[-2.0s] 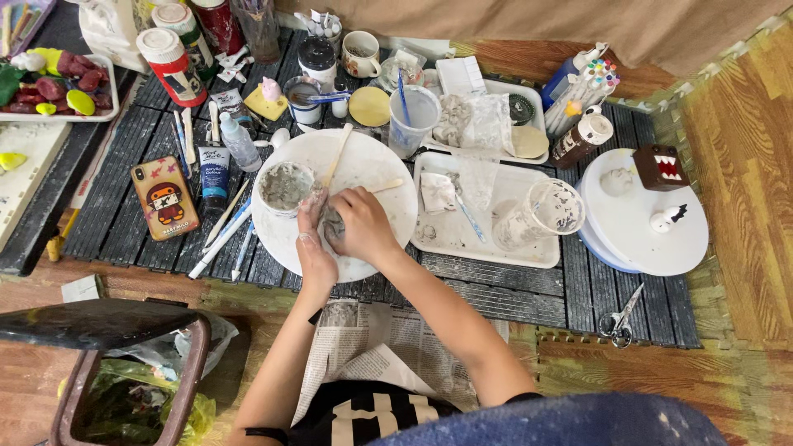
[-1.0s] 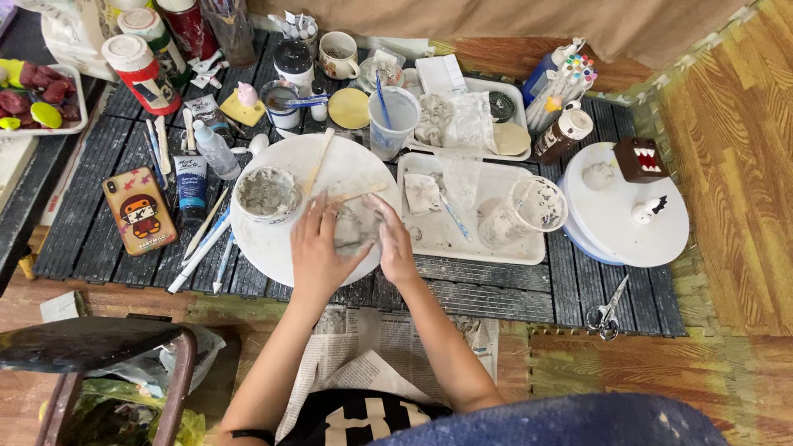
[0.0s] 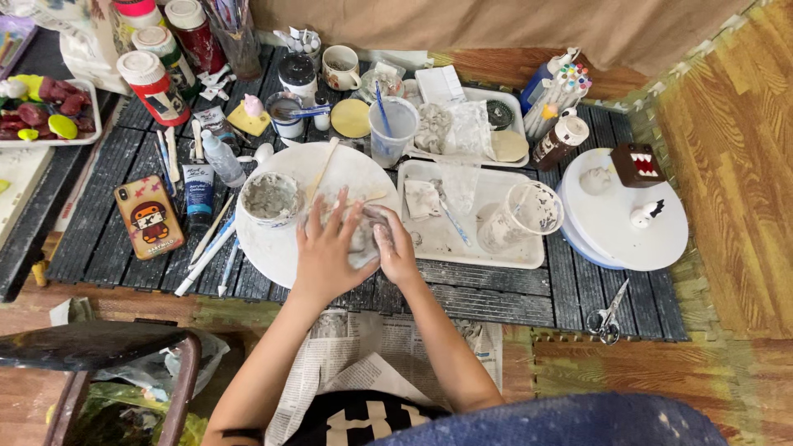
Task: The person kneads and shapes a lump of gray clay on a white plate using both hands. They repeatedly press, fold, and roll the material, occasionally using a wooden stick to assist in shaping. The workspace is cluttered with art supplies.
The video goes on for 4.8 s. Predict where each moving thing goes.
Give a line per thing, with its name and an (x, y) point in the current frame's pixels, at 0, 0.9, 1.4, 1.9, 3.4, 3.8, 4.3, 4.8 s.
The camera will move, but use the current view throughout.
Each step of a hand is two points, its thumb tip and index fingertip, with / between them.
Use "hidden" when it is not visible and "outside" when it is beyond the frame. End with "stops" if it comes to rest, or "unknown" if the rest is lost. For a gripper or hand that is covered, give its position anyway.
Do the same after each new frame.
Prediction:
lump of gray clay: (364, 234) (353, 229) (343, 231) (327, 233) (357, 243) (363, 234) stops
left hand: (373, 259)/(356, 205) (353, 241)/(341, 209) (289, 241)/(292, 203) (245, 251)/(268, 208) (321, 241)/(317, 227) (315, 245)/(311, 218) (380, 236)/(361, 213) (378, 236)/(354, 215)
right hand: (376, 226)/(371, 209) (373, 221)/(363, 214) (360, 231)/(363, 205) (317, 234)/(317, 215) (355, 253)/(365, 230) (354, 251)/(371, 217) (359, 257)/(391, 210) (361, 261)/(384, 218)

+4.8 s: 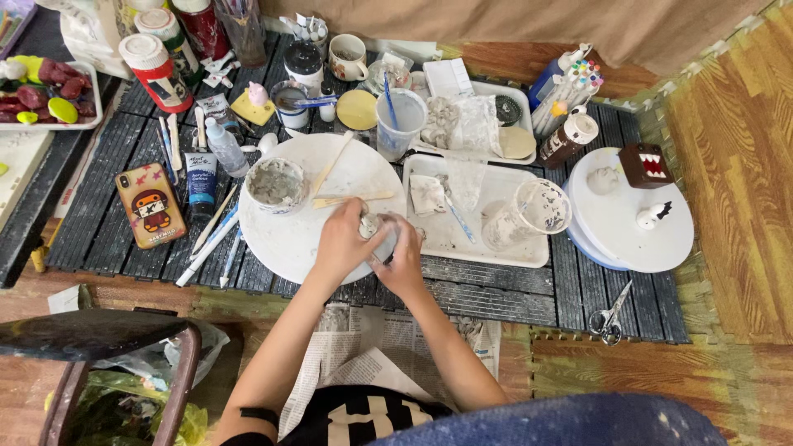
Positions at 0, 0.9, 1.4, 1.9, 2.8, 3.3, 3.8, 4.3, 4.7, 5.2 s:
lump of gray clay: (375, 232) (357, 235) (364, 228) (365, 227) (365, 225) (354, 223) (345, 240) (351, 211) (346, 225) (372, 236)
left hand: (387, 232)/(364, 210) (266, 290)/(317, 206) (316, 292)/(340, 221) (309, 288)/(356, 231) (336, 259)/(332, 232) (337, 248)/(330, 229) (308, 249)/(298, 218) (285, 247)/(289, 220) (283, 242)/(290, 216) (384, 271)/(381, 236)
right hand: (368, 256)/(393, 213) (352, 258)/(351, 245) (374, 245)/(378, 231) (390, 239)/(387, 232) (372, 247)/(388, 207) (360, 241)/(364, 206) (333, 262)/(344, 229) (339, 214)/(347, 193) (326, 235)/(337, 208) (457, 226)/(415, 190)

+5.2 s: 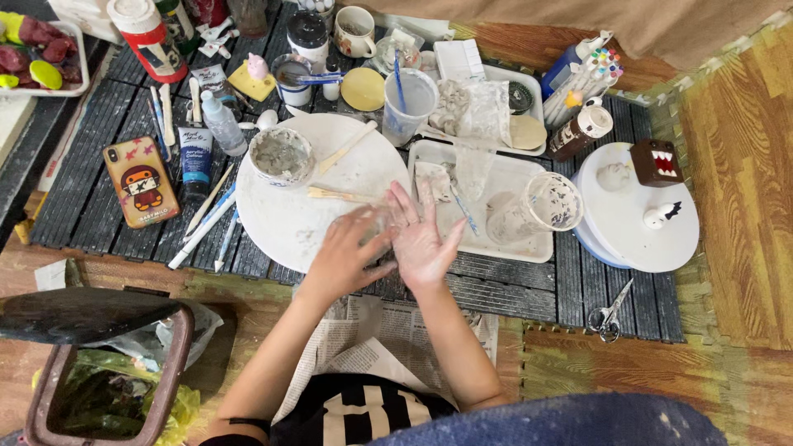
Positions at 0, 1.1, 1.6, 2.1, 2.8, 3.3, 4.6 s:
lump of gray clay: (378, 225) (349, 230) (353, 208) (360, 196) (373, 206) (384, 206) (360, 152)
small white tub of wet clay: (280, 156) (280, 156) (274, 173) (272, 177) (277, 174) (277, 174) (313, 227)
flat wooden stick: (344, 147) (344, 147) (328, 140) (322, 143) (329, 140) (329, 140) (275, 178)
flat wooden stick: (346, 196) (346, 196) (341, 190) (336, 192) (352, 185) (352, 185) (338, 165)
left hand: (389, 262)/(388, 227) (314, 238)/(293, 202) (319, 235)/(301, 217) (324, 240)/(305, 222) (366, 245)/(345, 204) (392, 219)/(385, 189) (266, 254)/(342, 197)
right hand: (468, 219)/(425, 180) (417, 221)/(394, 196) (337, 207)/(359, 178) (348, 198)/(353, 188) (504, 204)/(438, 162) (509, 210)/(444, 169) (346, 170)/(368, 126)

